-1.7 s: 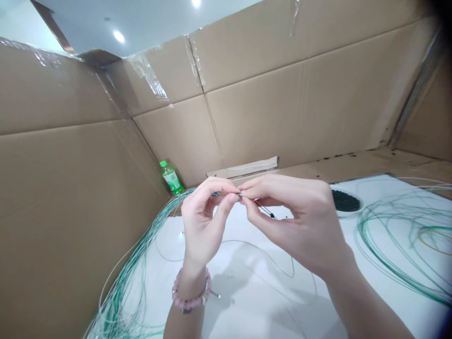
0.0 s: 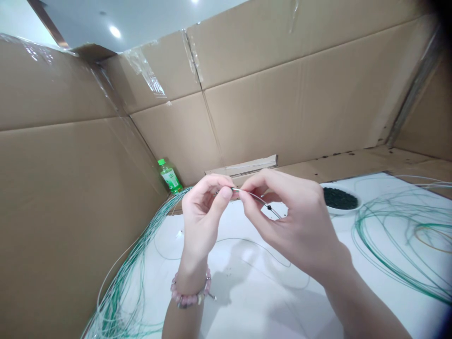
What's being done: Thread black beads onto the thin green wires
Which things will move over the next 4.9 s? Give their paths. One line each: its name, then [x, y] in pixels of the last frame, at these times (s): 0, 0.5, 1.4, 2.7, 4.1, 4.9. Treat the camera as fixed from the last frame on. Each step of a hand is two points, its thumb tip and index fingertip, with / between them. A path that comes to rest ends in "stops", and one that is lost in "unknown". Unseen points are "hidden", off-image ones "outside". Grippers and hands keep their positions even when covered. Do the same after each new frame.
pair of thin green and white wires with black beads: [261, 201] [263, 201] [256, 200] [249, 228] [381, 186] [340, 229]
left hand: [231, 189]/[233, 190] [232, 188]/[235, 188] [232, 199]/[236, 197] [215, 202]/[217, 195] [291, 220]/[287, 214] [283, 220]/[280, 220]
right hand: [246, 194]/[246, 204] [248, 193]/[247, 204] [239, 198]/[241, 207] [238, 216]/[245, 219] outside/[390, 164] [317, 167]/[315, 172]

